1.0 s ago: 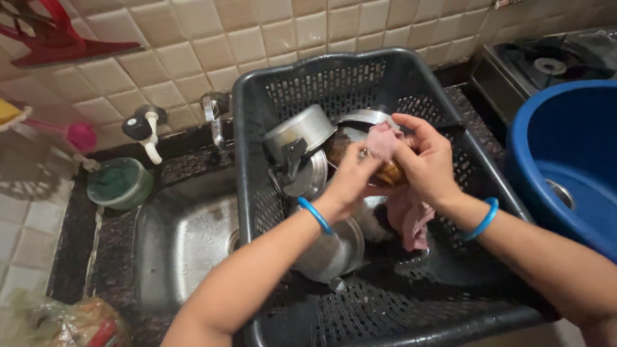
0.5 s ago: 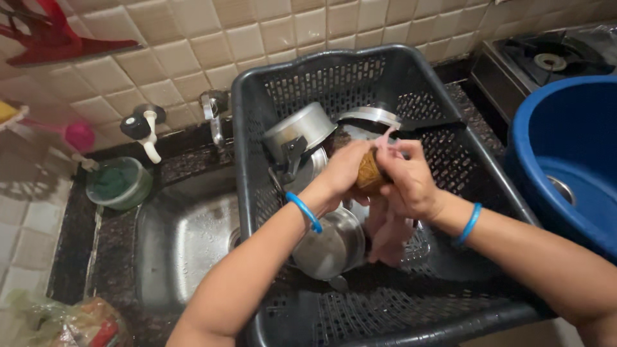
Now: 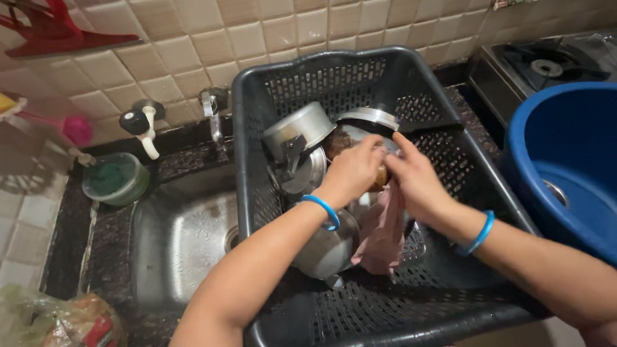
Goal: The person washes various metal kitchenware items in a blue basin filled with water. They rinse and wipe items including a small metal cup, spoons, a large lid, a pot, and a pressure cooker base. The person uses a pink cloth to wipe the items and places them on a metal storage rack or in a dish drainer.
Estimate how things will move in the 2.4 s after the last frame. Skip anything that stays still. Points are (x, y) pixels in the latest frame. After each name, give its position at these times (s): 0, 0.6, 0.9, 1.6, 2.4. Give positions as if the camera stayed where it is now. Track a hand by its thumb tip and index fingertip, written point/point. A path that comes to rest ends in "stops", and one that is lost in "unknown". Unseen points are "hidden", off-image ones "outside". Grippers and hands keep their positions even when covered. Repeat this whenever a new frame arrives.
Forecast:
pink cloth: (384, 229) (383, 238) (397, 238) (518, 214) (554, 267)
small brown cup: (381, 173) (381, 174) (385, 164) (495, 117) (519, 225)
left hand: (382, 152)/(380, 140) (376, 154)/(379, 140) (375, 144)/(384, 128) (490, 94)/(486, 73) (556, 260)/(567, 239)
right hand: (389, 156)/(390, 136) (381, 195)/(373, 130) (385, 187)/(379, 132) (504, 160)/(512, 142) (541, 252)/(535, 254)

